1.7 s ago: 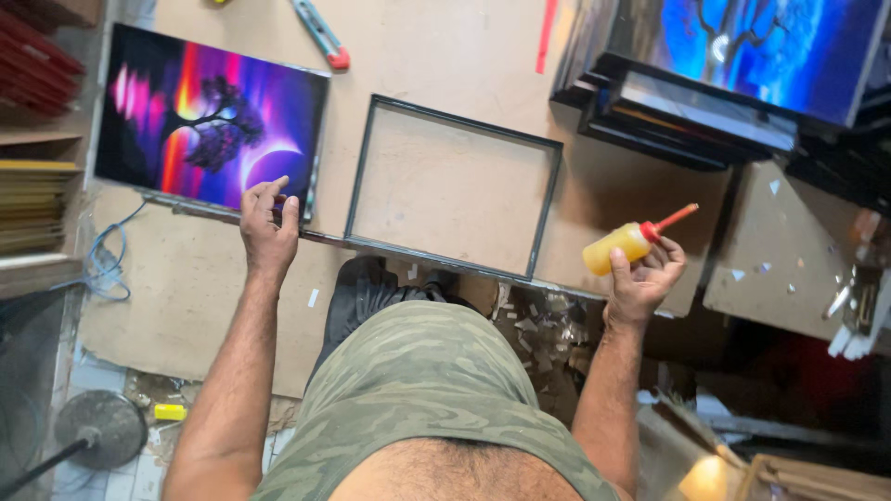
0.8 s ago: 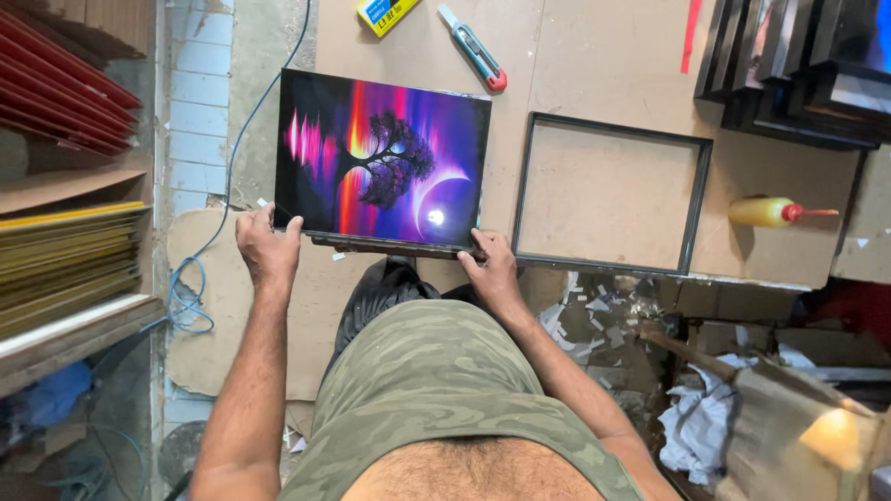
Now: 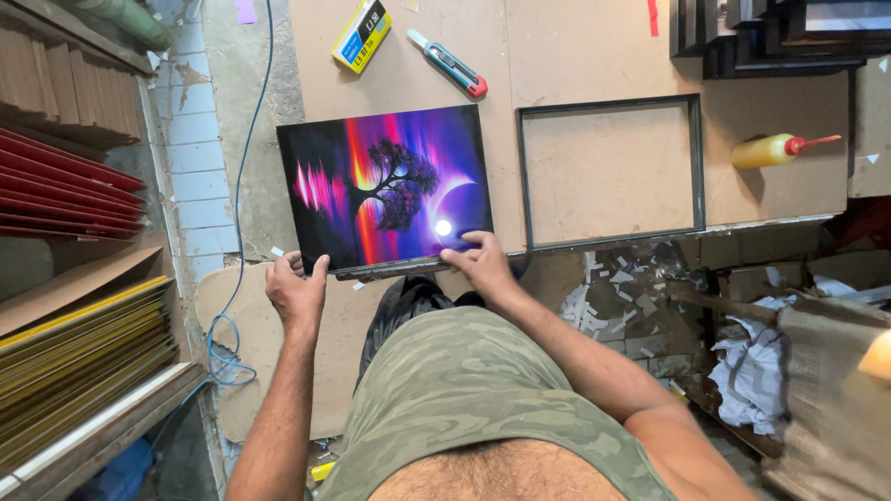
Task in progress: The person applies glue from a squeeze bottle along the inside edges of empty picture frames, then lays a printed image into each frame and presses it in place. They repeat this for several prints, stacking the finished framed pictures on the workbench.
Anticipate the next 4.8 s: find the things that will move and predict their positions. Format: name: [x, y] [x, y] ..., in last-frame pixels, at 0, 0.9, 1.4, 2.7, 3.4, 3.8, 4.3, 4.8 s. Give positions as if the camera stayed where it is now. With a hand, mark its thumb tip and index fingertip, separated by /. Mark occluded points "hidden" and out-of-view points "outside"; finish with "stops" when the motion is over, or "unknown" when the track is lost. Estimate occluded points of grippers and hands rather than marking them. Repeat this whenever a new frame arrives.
purple tree and crescent print: [386, 189] [394, 183] [441, 190] [659, 168] [634, 162] [650, 167] [667, 176] outside
black picture frame: [610, 171] [610, 171] [610, 171] [618, 172] [605, 165] [623, 170] [636, 180] outside
left hand: [326, 259]/[298, 256] [330, 262]/[305, 259] [339, 263]/[331, 239] [558, 237]/[538, 211] [585, 264]/[568, 272] [557, 201]/[536, 176] [576, 258]/[567, 237] [749, 165]/[735, 118]
right hand: [446, 254]/[464, 237] [485, 228]/[502, 220] [545, 240]/[546, 214] [735, 210]/[754, 178] [740, 197]/[770, 170] [631, 263]/[623, 254] [715, 262]/[701, 232] outside

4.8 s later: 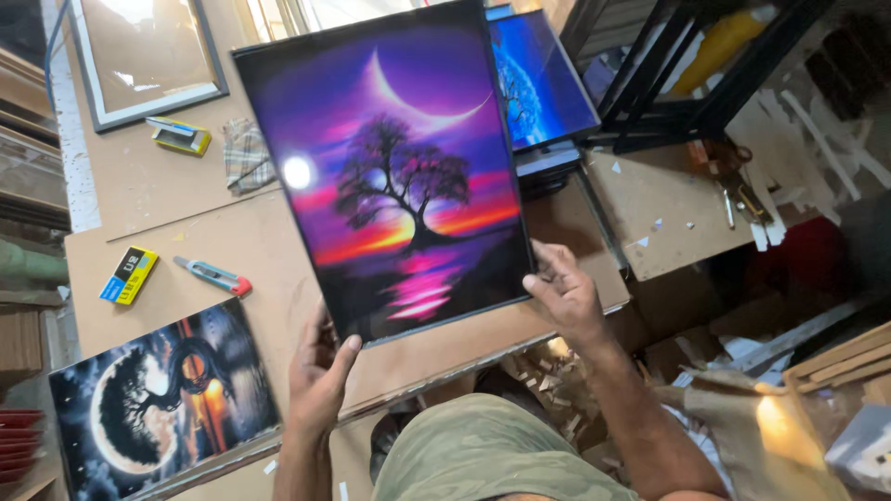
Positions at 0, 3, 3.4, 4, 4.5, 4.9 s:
purple tree and crescent print: [390, 181] [483, 108] stops
black picture frame: [390, 181] [483, 109] stops
left hand: [358, 344]/[337, 306] [370, 326]/[376, 309] outside [284, 385]/[285, 409] [337, 331]/[337, 352] [335, 344]/[318, 335]

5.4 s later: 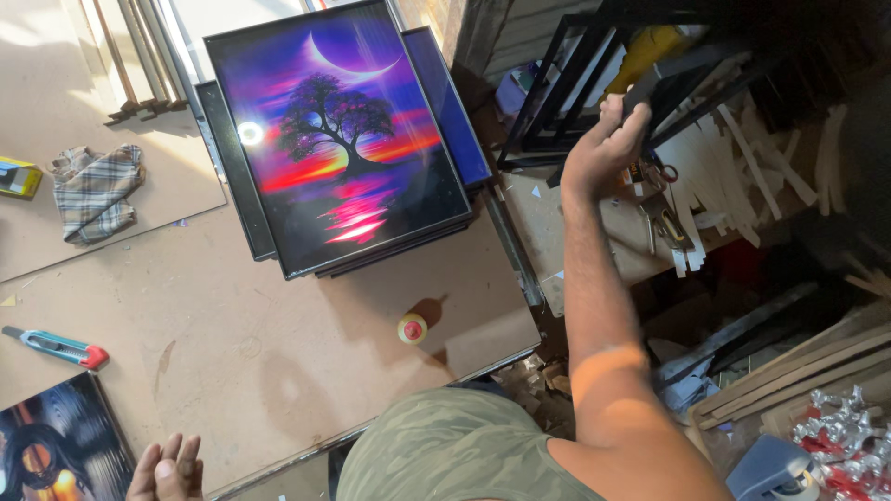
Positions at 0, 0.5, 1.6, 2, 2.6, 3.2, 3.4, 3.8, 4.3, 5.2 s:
yellow glue bottle with red nozzle: [412, 328] [412, 328] [355, 367] [259, 365] [166, 374] [350, 312] [347, 317] [373, 465] [280, 387] [183, 372]
black picture frame: [675, 97] [389, 300] [269, 387] [257, 395] [254, 394] [266, 395] stops
left hand: [158, 465]/[152, 445] [202, 445]/[186, 402] [175, 440]/[143, 414] [168, 448]/[133, 420] [163, 442]/[127, 417] [165, 439]/[142, 413] [168, 438]/[145, 411] [169, 440]/[149, 411] [161, 435]/[142, 412] [157, 438]/[138, 415]
right hand: [613, 101]/[628, 87] [325, 455]/[289, 437] [311, 397]/[333, 365] [212, 396]/[235, 363] [116, 407]/[120, 375] [309, 326]/[324, 308] [317, 334]/[322, 315] [344, 475]/[347, 450] [238, 416]/[262, 382] [137, 404]/[156, 372]

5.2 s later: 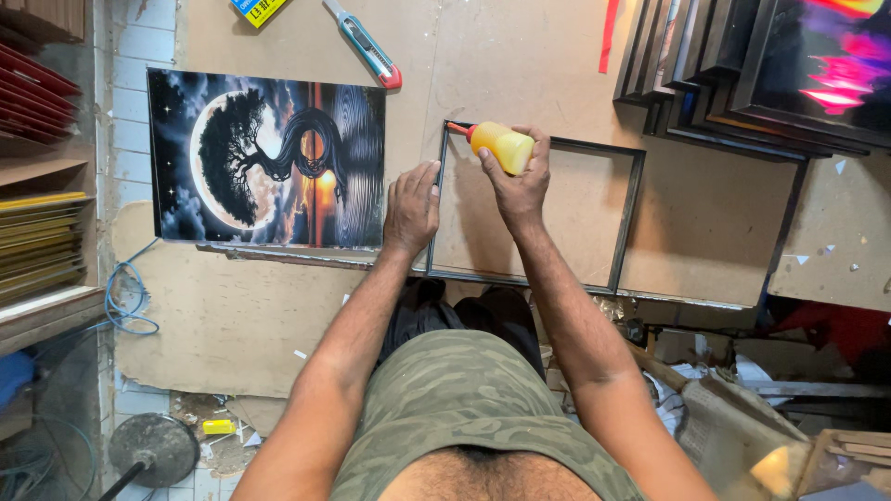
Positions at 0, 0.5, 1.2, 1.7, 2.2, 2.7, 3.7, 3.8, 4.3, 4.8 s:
yellow glue bottle with red nozzle: [501, 146] [463, 298] [653, 304] [716, 267] [698, 230] stops
full moon and twisted tree print: [267, 160] [267, 160] [267, 160] [267, 160] [268, 161] [277, 160] [275, 157] [267, 152] [463, 184] [529, 209]
left hand: [434, 193]/[435, 162] [435, 192]/[436, 165] [448, 191]/[448, 165] [432, 231]/[419, 206] [228, 232]/[194, 219] [192, 223]/[150, 203] [191, 221]/[158, 202] [183, 214]/[155, 196] [361, 260]/[350, 228] [440, 265]/[435, 234]
right hand: [483, 152]/[512, 131] [463, 308]/[465, 275] [649, 319]/[674, 294] [730, 281]/[759, 267] [680, 248]/[740, 244] [361, 247]/[375, 226] [365, 238]/[384, 221] [360, 237]/[374, 205] [579, 274]/[597, 237] [629, 282]/[647, 248]

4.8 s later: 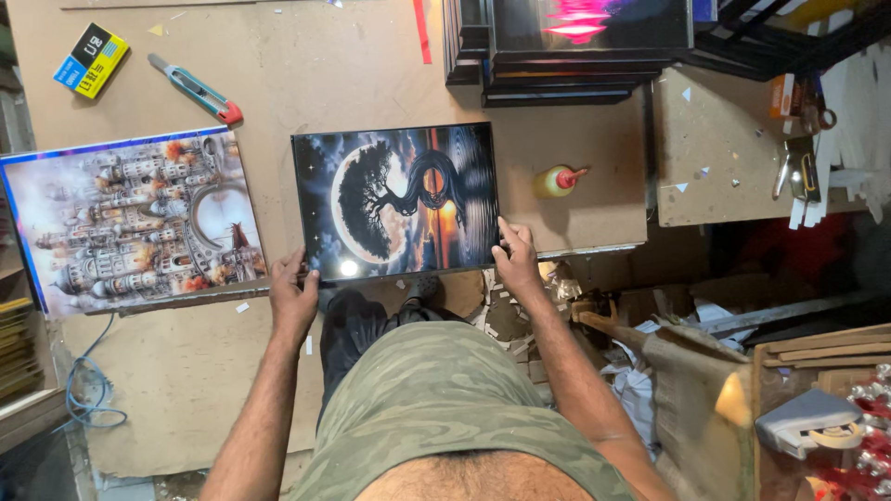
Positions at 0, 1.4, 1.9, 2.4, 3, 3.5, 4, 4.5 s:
full moon and twisted tree print: [397, 202] [394, 204] [452, 58] outside outside outside stops
black picture frame: [397, 202] [397, 205] [449, 62] outside outside outside stops
black picture frame: hidden hidden hidden hidden hidden outside outside [589, 111]
left hand: [316, 272]/[304, 245] [303, 258]/[295, 241] [298, 170]/[291, 130] outside outside outside [378, 73]/[380, 59] [414, 138]/[407, 103]
right hand: [491, 243]/[496, 207] [485, 248]/[490, 235] [629, 170]/[633, 136] outside outside outside [817, 15]/[826, 7] [538, 236]/[536, 199]

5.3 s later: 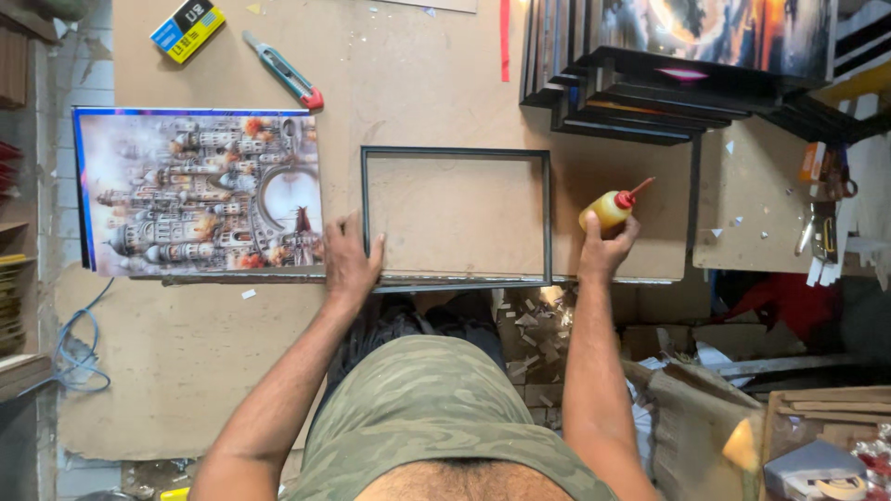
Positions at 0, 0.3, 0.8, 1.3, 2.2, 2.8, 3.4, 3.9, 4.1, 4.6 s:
yellow glue bottle with red nozzle: [607, 212] [546, 207] [429, 166] [401, 155] [577, 166] [562, 306] [419, 162] [400, 222] [395, 301] [504, 273]
left hand: [380, 239]/[354, 214] [371, 203]/[355, 173] [362, 201]/[352, 175] [362, 202]/[352, 174] [369, 201]/[363, 172] [372, 205]/[366, 175] [362, 198]/[358, 171] [360, 195]/[357, 171] [362, 194]/[357, 171] [370, 192]/[365, 169]
right hand: [590, 203]/[625, 193] [533, 209]/[555, 190] [404, 171]/[431, 148] [374, 159]/[393, 129] [559, 160]/[587, 147] [549, 301]/[573, 282] [400, 166]/[422, 144] [381, 230]/[391, 198] [388, 307]/[383, 272] [497, 286]/[507, 259]

